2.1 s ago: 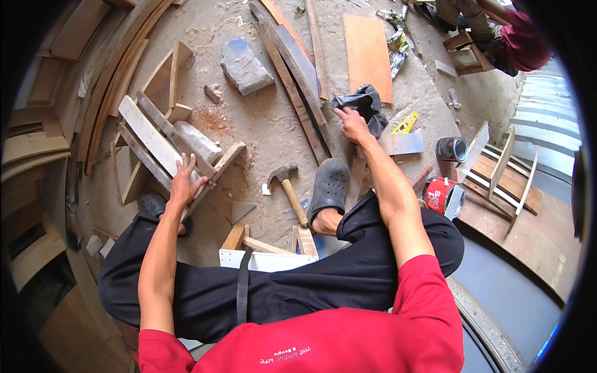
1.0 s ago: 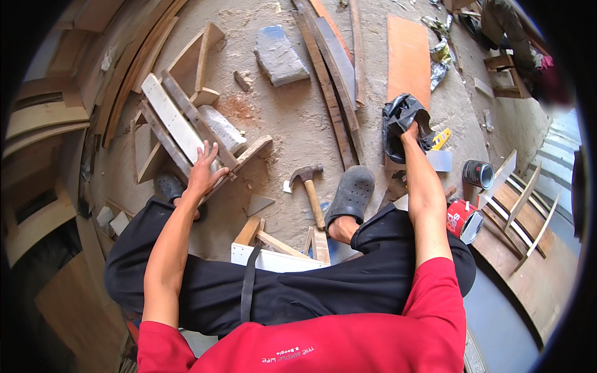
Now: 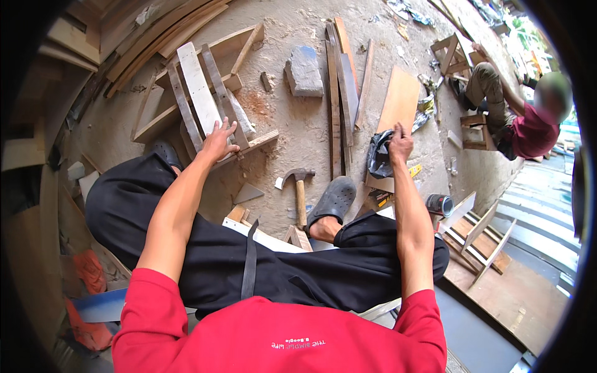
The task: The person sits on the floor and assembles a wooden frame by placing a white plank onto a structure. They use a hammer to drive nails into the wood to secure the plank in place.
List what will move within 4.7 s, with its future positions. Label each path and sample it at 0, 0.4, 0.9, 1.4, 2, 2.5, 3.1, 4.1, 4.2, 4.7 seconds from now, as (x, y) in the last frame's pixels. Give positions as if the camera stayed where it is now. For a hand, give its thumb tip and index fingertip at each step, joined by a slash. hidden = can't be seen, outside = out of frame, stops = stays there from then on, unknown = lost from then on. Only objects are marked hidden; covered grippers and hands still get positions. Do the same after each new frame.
left hand: (236, 151)/(235, 123) (243, 148)/(241, 122) (247, 156)/(238, 134) (250, 159)/(239, 136) (242, 142)/(232, 128) (238, 130)/(229, 130) stops
right hand: (397, 125)/(396, 124) (320, 143)/(324, 134) (280, 147)/(279, 142) (264, 146)/(262, 129) (255, 153)/(257, 145) stops

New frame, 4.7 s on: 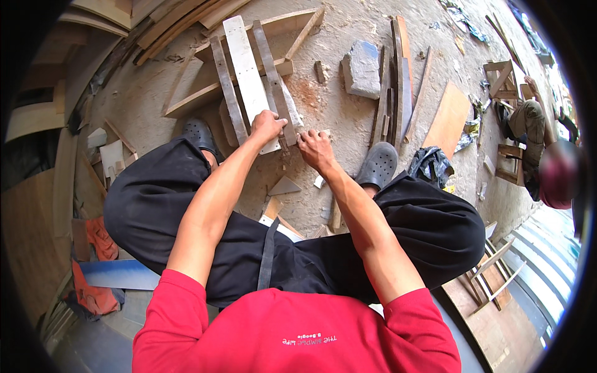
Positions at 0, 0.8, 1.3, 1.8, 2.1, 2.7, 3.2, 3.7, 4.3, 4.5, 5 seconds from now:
left hand: (286, 122)/(275, 120) (287, 156)/(281, 137) (288, 155)/(283, 137) (289, 155)/(283, 138) (288, 157)/(281, 135) (287, 155)/(283, 136) (289, 150)/(292, 131) (287, 149)/(292, 132) (286, 139)/(293, 131) stops
right hand: (302, 145)/(302, 140) (301, 142)/(300, 134) (297, 143)/(301, 137) (301, 144)/(303, 137) (308, 146)/(302, 133) (308, 151)/(302, 133) (306, 151)/(300, 132) (319, 135)/(318, 126) (308, 131)/(309, 125) (306, 131)/(308, 123) (303, 133)/(302, 127)

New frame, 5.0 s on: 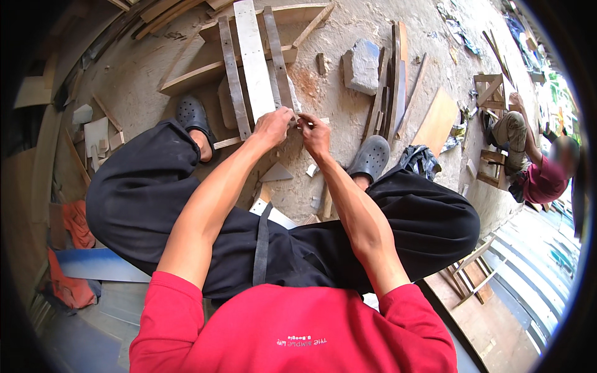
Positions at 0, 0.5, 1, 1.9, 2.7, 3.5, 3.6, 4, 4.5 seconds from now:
claw hammer with wooden handle: (327, 194) (327, 194) (327, 194) (327, 194) (327, 194) (327, 194) (327, 194) (327, 194) (331, 182)
right hand: (301, 120)/(300, 115) (299, 120)/(298, 115) (299, 122)/(298, 117) (298, 123)/(297, 119) (296, 124)/(296, 120) (299, 129)/(289, 118) (299, 129)/(289, 118) (319, 136)/(318, 129) (321, 176)/(325, 178)

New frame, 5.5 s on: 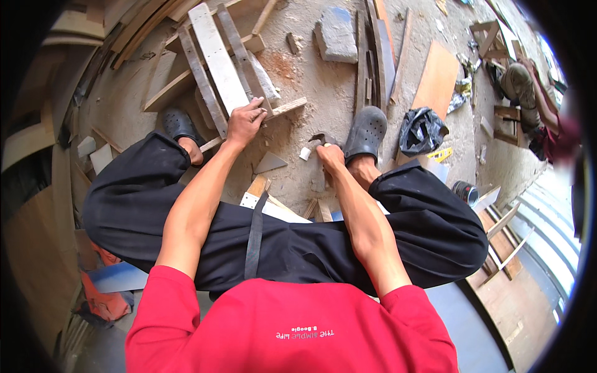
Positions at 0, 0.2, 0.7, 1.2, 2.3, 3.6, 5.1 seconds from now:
claw hammer with wooden handle: (326, 157) (320, 147) (264, 120) (266, 115) (274, 113) (301, 97) (261, 136)
right hand: (320, 150)/(324, 154) (311, 134)/(319, 141) (275, 111)/(283, 109) (276, 108)/(283, 106) (272, 110)/(278, 107) (290, 100)/(299, 102) (276, 128)/(284, 125)

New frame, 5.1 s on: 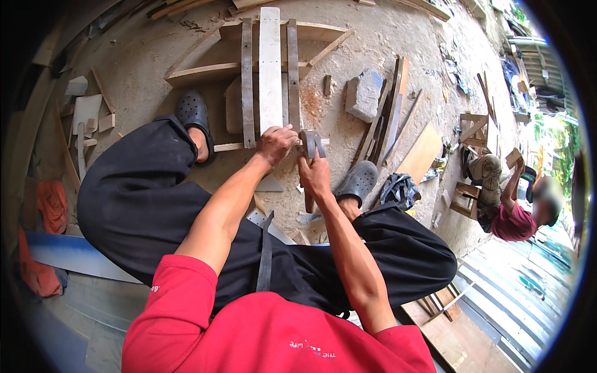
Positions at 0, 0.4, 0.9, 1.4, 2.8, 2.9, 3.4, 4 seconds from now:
left hand: (293, 141)/(294, 138) (291, 140)/(293, 138) (292, 145)/(293, 135) (293, 146)/(294, 139) (293, 142)/(294, 139) (291, 143)/(291, 137) (287, 163)/(303, 128) (287, 162)/(300, 131)
right hand: (300, 156)/(305, 156) (300, 157)/(304, 159) (311, 160)/(313, 165) (303, 158)/(304, 162) (299, 158)/(301, 163) (297, 159)/(299, 165) (306, 157)/(305, 162) (300, 158)/(301, 164)

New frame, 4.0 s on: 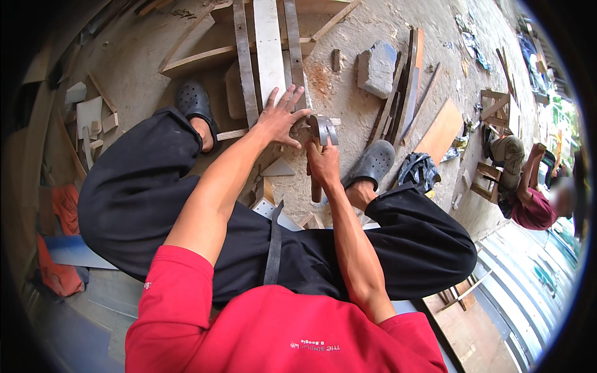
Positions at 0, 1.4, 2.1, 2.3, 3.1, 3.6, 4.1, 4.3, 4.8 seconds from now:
left hand: (297, 145)/(308, 111) (296, 124)/(300, 120) (302, 130)/(305, 117) (301, 137)/(310, 106) (294, 122)/(309, 109) stops

